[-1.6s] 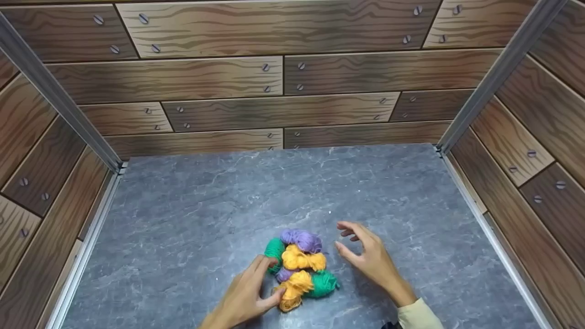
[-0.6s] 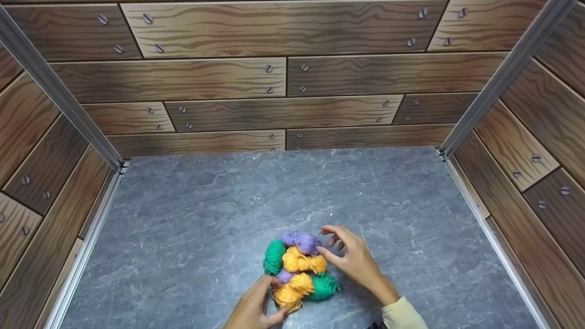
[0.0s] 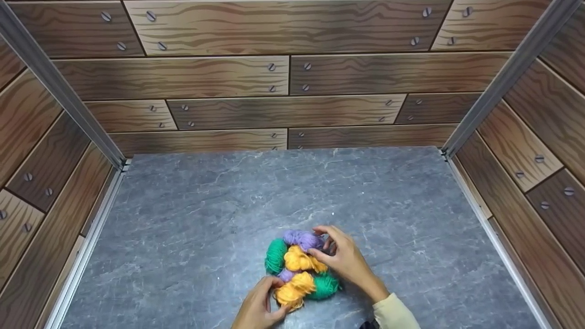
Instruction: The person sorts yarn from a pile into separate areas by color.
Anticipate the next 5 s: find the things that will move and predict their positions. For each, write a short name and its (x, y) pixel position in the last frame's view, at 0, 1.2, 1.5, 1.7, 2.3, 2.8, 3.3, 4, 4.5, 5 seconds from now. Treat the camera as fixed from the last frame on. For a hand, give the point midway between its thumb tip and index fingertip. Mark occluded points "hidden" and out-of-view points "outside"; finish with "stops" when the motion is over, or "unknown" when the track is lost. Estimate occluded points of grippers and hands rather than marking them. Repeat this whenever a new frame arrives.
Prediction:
thick yellow yarn skein: (295, 291) (289, 288) (282, 280) (278, 275) (260, 261) (237, 249) (219, 240) (199, 241) (186, 249) (184, 253)
left hand: (296, 295) (288, 294) (281, 288) (277, 285) (262, 271) (242, 261) (224, 254) (205, 253) (193, 260) (190, 264)

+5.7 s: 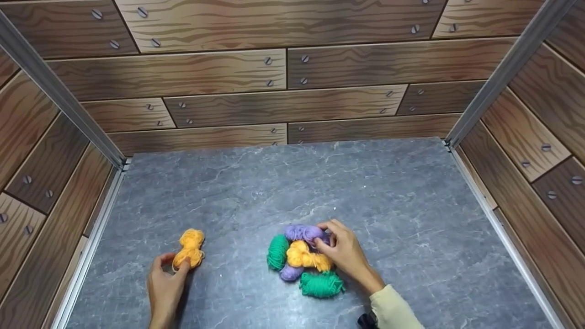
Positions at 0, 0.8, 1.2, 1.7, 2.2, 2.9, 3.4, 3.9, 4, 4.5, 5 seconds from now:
large purple yarn skein: (314, 235) (318, 232) (327, 228) (340, 222) (352, 224) (384, 229) (399, 229) (413, 227) (414, 228) (425, 233) (430, 241)
left hand: (192, 258) (209, 250) (225, 249) (237, 247) (257, 245) (280, 249) (289, 253) (296, 256) (296, 257) (302, 257) (302, 257)
right hand: (323, 238) (329, 232) (337, 225) (352, 219) (364, 220) (395, 223) (411, 223) (425, 223) (426, 224) (437, 227) (441, 232)

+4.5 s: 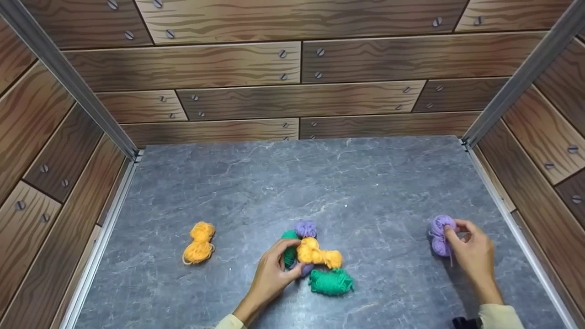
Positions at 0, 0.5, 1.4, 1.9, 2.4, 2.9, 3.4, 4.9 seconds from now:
large purple yarn skein: (441, 235) (446, 243) stops
thin yellow yarn skein: (320, 257) (320, 257) (321, 258) (319, 259) (318, 257) (314, 250) (300, 241) (256, 228)
left hand: (312, 254) (312, 254) (315, 258) (313, 257) (312, 256) (307, 252) (291, 245) (251, 240)
right hand: (452, 228) (455, 233) (459, 231) (462, 230) (462, 229) (453, 225) (436, 222) (389, 221)

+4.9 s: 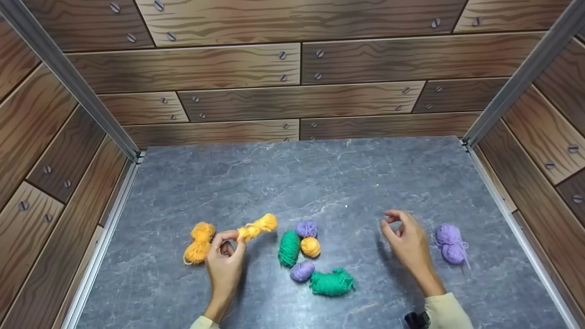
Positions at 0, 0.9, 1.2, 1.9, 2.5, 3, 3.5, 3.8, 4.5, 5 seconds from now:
thin yellow yarn skein: (256, 228) (237, 227) (234, 228) (227, 230) (224, 232) (223, 233) (223, 233) (222, 233) (228, 240) (228, 240)
left hand: (251, 240) (233, 240) (229, 243) (225, 245) stops
right hand: (390, 221) (364, 219) (356, 222) (341, 225) (328, 227) (322, 228) (319, 229) (318, 229) (323, 234) (327, 232)

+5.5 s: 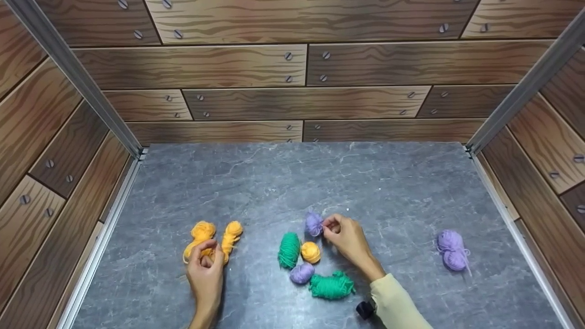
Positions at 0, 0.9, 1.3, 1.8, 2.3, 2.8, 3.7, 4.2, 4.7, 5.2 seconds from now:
small purple yarn ball: (314, 224) (332, 213) (339, 213) (357, 210) (368, 214) (380, 216) (408, 226) (422, 239) (425, 245) (428, 247)
left hand: (229, 246) (251, 241) (264, 242) (284, 244) (292, 246) (305, 250) (316, 249) (319, 249) stops
right hand: (332, 231) (349, 223) (355, 222) (370, 221) (381, 225) (393, 228) (420, 240) (434, 250) (436, 256) (437, 258)

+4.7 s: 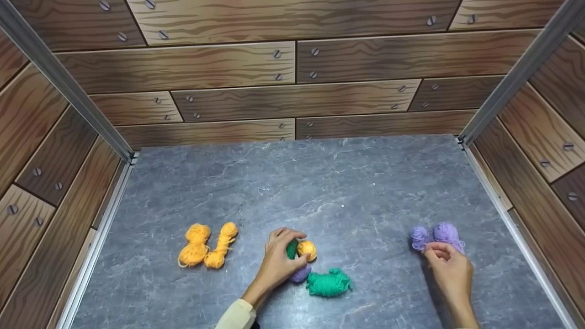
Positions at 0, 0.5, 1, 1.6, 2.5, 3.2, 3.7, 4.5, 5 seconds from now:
small yellow yarn ball: (307, 250) (307, 250) (306, 248) (305, 247) (298, 236) (285, 228) (267, 227) (243, 227) (233, 229)
left hand: (316, 248) (316, 250) (314, 247) (313, 247) (305, 237) (293, 232) (275, 230) (251, 231) (241, 234)
right hand: (432, 248) (433, 251) (432, 252) (434, 251) (434, 247) (413, 247) (398, 240) (370, 238) (353, 244)

